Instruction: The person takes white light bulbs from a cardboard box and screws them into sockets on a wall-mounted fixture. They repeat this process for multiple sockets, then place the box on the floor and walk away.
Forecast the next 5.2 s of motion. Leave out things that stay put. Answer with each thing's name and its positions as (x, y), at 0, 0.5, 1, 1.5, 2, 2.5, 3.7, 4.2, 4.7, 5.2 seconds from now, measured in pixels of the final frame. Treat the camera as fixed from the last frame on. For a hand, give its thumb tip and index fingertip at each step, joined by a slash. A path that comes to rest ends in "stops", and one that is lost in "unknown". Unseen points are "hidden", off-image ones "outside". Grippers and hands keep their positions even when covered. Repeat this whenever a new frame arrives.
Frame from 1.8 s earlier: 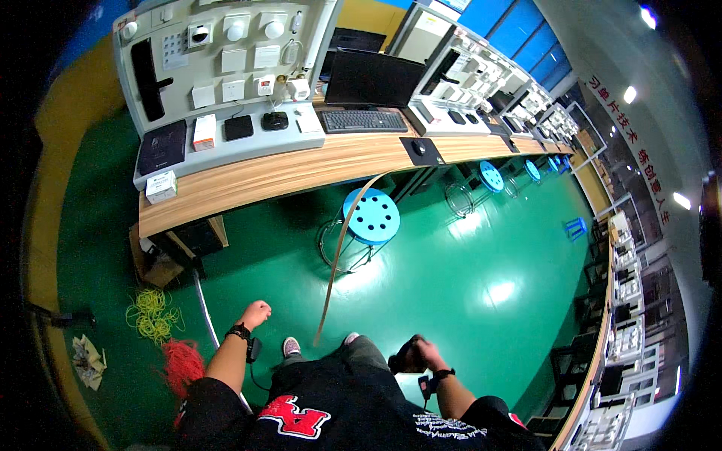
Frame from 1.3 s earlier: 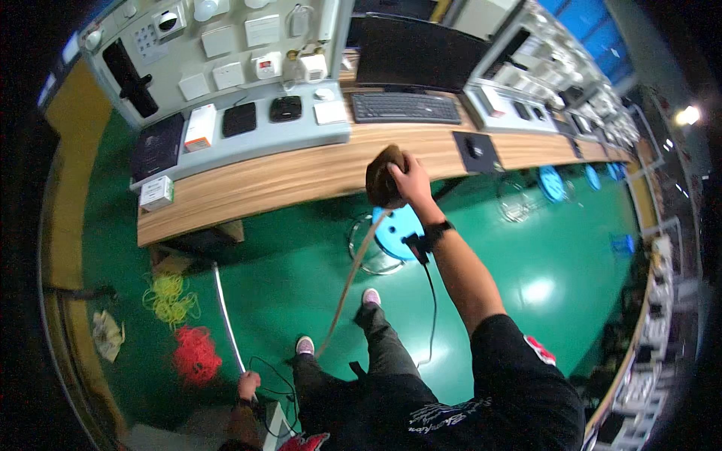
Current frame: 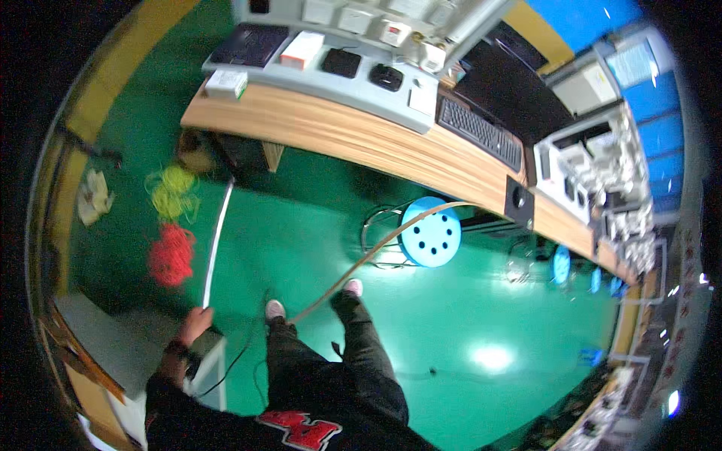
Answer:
brown cloth: (384, 152) (349, 127) stops
left hand: (210, 309)/(209, 319) (242, 417)/(244, 417) (309, 446)/(312, 445) outside outside outside outside outside outside outside
right hand: (468, 251)/(476, 238) (352, 345)/(349, 332) (357, 357)/(354, 350) (304, 424)/(303, 418) (306, 437)/(305, 432) (346, 412)/(347, 408) (417, 431)/(419, 428) outside outside outside

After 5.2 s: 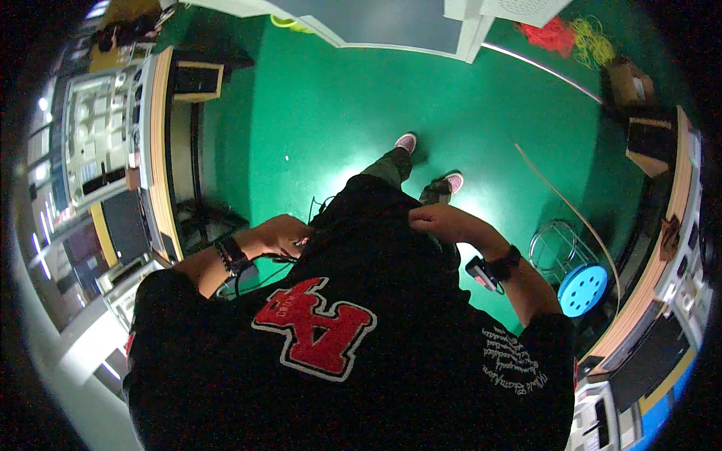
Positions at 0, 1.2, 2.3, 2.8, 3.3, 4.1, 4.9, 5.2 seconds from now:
left hand: (299, 250)/(302, 242) (315, 262)/(336, 259) (313, 197)/(321, 188) (380, 165)/(389, 166) (424, 188)/(415, 179) (401, 211)/(414, 194) (383, 158)/(373, 156) (396, 189)/(405, 174)
right hand: (412, 225)/(416, 227) (458, 223)/(455, 224) (404, 204)/(416, 212) (452, 243)/(448, 247) (464, 302)/(460, 292) (467, 233)/(475, 243) (453, 234)/(447, 227) (437, 233)/(434, 214)

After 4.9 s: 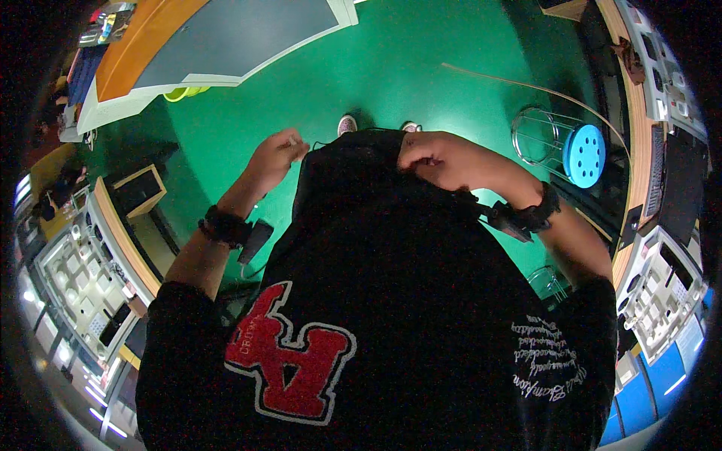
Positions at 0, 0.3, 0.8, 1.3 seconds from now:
gray and black power bank: hidden (360, 157) (335, 152) (252, 135)
left hand: (310, 146)/(301, 150) (333, 163)/(333, 145) (336, 174)/(328, 127) (221, 151)/(234, 127)
right hand: (417, 170)/(407, 167) (400, 179)/(385, 163) (359, 168)/(343, 135) (358, 177)/(340, 161)

